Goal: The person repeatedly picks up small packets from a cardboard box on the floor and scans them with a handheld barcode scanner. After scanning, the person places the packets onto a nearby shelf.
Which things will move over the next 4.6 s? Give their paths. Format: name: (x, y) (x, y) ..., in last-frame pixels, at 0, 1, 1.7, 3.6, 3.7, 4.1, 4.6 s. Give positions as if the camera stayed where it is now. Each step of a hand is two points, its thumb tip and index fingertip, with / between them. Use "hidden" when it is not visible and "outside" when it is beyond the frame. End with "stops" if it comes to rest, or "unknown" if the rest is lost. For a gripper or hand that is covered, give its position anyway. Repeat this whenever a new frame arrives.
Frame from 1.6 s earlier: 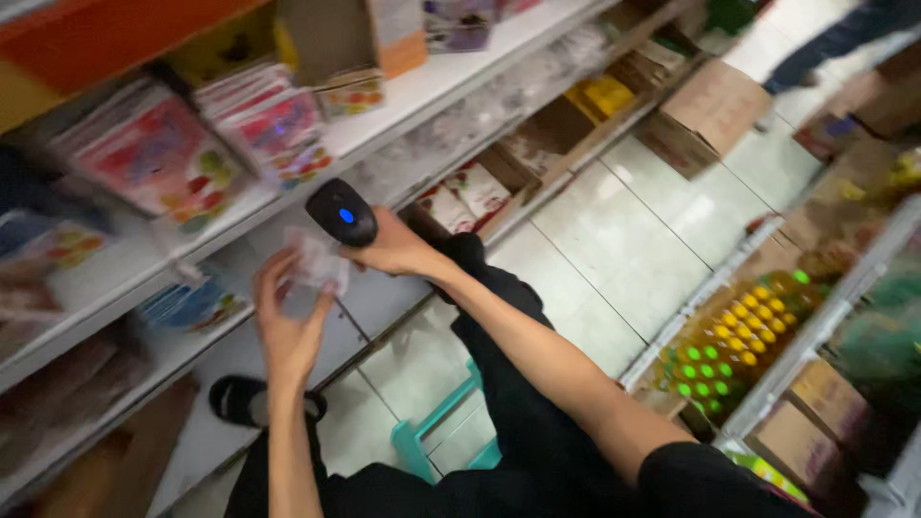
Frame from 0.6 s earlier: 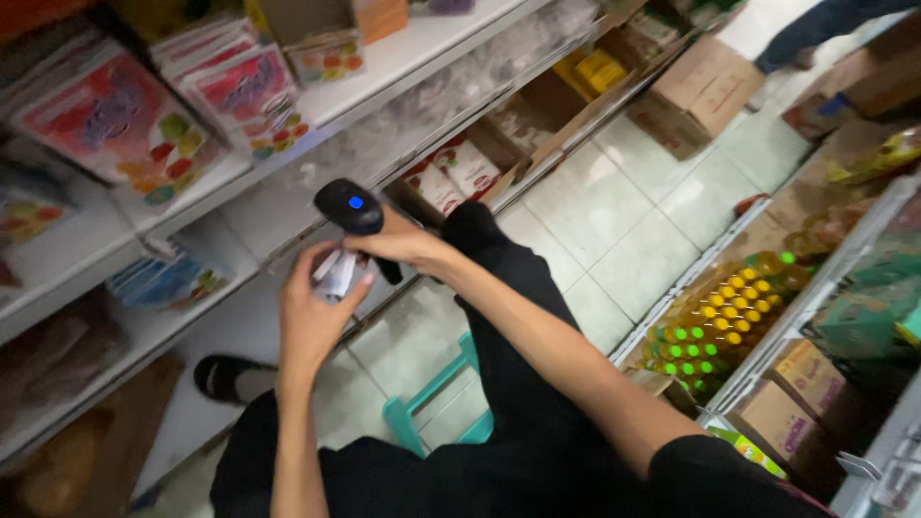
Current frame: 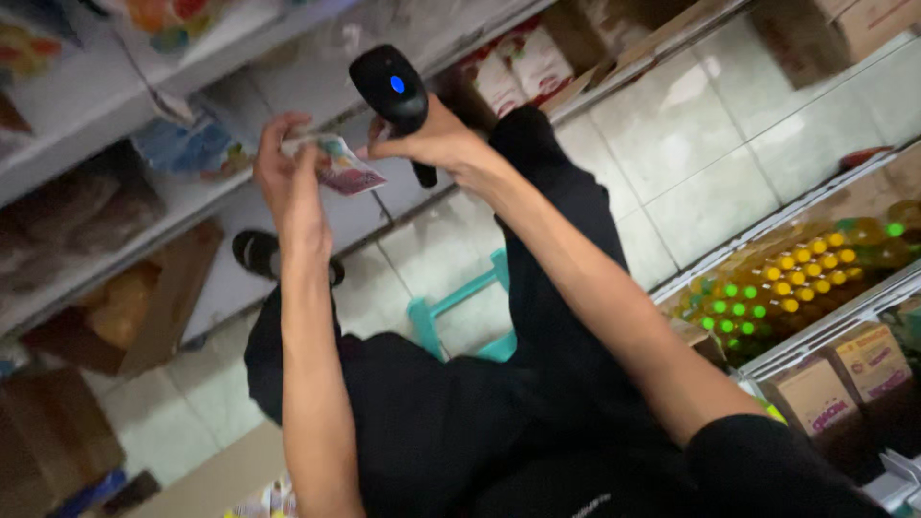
black handheld barcode scanner: (390, 88) (396, 94) (371, 111) (452, 8) (448, 9) (435, 17) (448, 39)
pink Nutrijell packet: (340, 164) (306, 129) (285, 99) outside outside outside outside
left hand: (312, 134)/(303, 116) (304, 113)/(243, 78) (313, 115)/(286, 81) outside unknown
right hand: (361, 157)/(367, 133) (340, 118)/(364, 118) (345, 155)/(361, 125) (416, 33)/(399, 39) (414, 33)/(399, 42) (404, 35)/(391, 44) (420, 56)/(426, 69)

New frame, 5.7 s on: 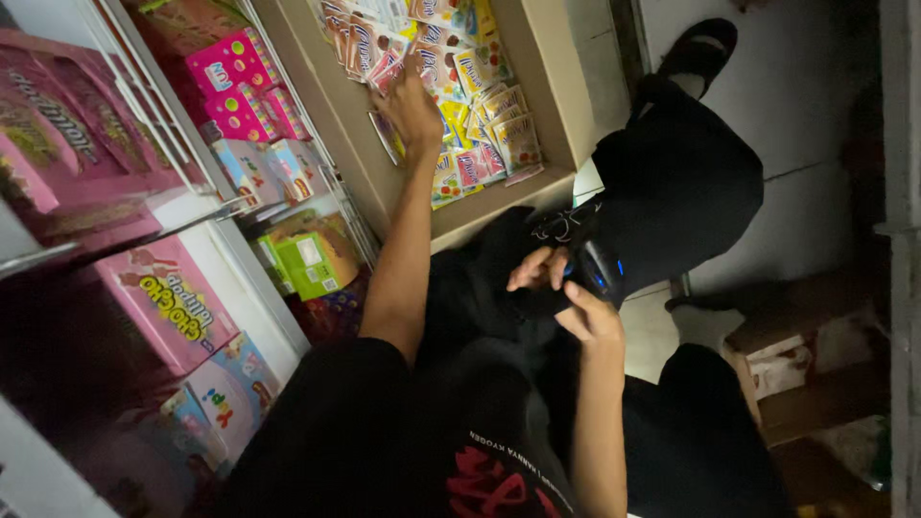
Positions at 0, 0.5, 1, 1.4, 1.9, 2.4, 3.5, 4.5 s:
black handheld barcode scanner: (596, 270) (847, 288) outside outside outside outside outside outside
pink Nutrijell packet: (386, 70) (764, 93) outside outside outside outside outside outside
left hand: (424, 98)/(417, 74) (753, 67)/outside outside outside outside outside outside outside
right hand: (571, 292)/(561, 287) (770, 263)/(801, 224) outside outside outside outside outside outside

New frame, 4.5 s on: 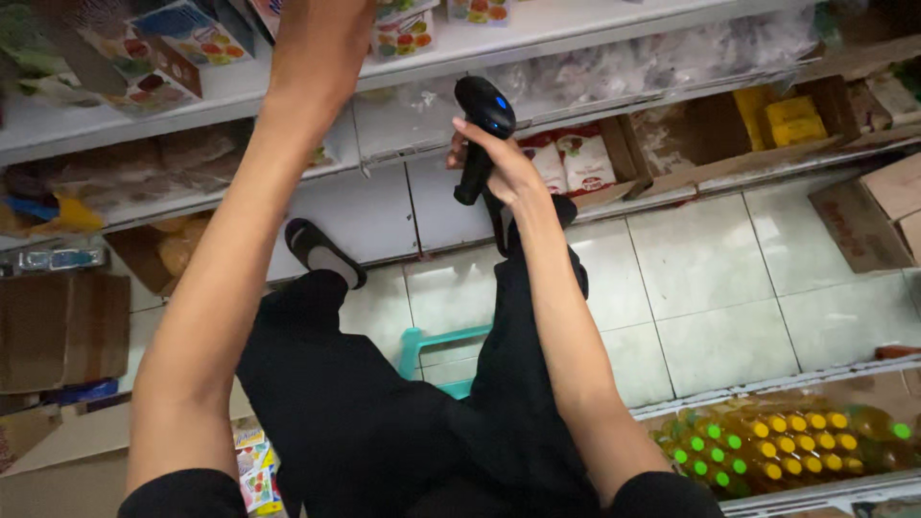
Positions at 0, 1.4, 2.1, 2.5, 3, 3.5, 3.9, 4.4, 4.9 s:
black handheld barcode scanner: (485, 111) (505, 111) (503, 115) (445, 130) (413, 143) (308, 425) (324, 403) (332, 384) (381, 274)
pink Nutrijell packet: (400, 11) (402, 9) (377, 20) (382, 6) (382, 6) hidden hidden hidden hidden
pink Nutrijell packet: hidden hidden hidden hidden hidden (311, 450) (311, 450) (301, 445) (321, 329)
left hand: (362, 11)/outside (389, 40)/(388, 4) (403, 45)/(391, 17) (427, 69)/(409, 14) (326, 235)/(301, 211) (235, 425)/(227, 432) (334, 437)/(308, 426) (295, 433)/(269, 412) (309, 326)/(294, 292)
right hand: (460, 125)/(463, 133) (477, 123)/(482, 131) (471, 135)/(482, 138) (415, 162)/(423, 155) (397, 183)/(403, 168) (299, 445)/(321, 459) (315, 420)/(325, 433) (324, 402)/(331, 406) (360, 308)/(369, 290)

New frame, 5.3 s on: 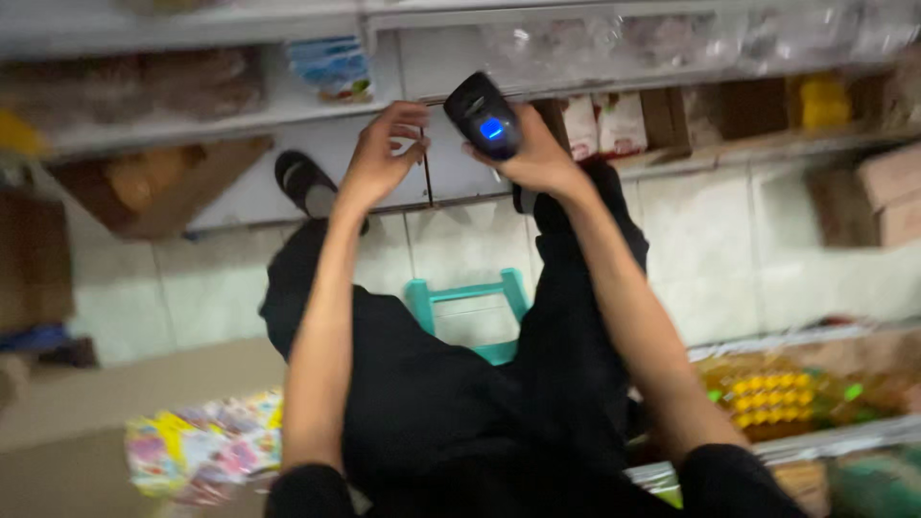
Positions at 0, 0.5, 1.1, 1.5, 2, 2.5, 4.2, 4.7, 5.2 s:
black handheld barcode scanner: (484, 118) (526, 53) (533, 43) (471, 99) (473, 93) (485, 88) (667, 18) (674, 19) (678, 23)
pink Nutrijell packet: (417, 187) (472, 112) (480, 106) (428, 67) (434, 75) (451, 127) hidden hidden hidden
left hand: (426, 143)/(423, 106) (447, 110)/(428, 86) (471, 118)/(457, 78) (414, 89)/(404, 49) (422, 97)/(416, 49) (438, 84)/(431, 84) unknown
right hand: (474, 150)/(484, 120) (511, 104)/(535, 56) (485, 73)/(501, 77) (448, 128)/(457, 138) (449, 119)/(462, 115) (459, 128)/(480, 103) (641, 21)/outside (646, 20)/outside (647, 27)/(641, 9)

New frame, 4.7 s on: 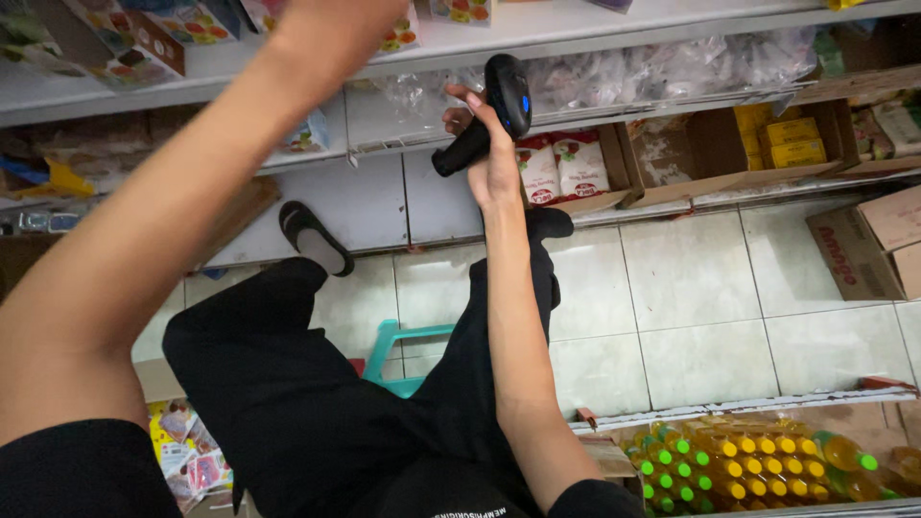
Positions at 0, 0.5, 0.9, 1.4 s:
black handheld barcode scanner: (505, 99) (511, 102) (528, 109) (526, 114)
right hand: (474, 103)/(473, 87) (480, 108)/(482, 96) (497, 114)/(497, 103) (501, 111)/(501, 112)

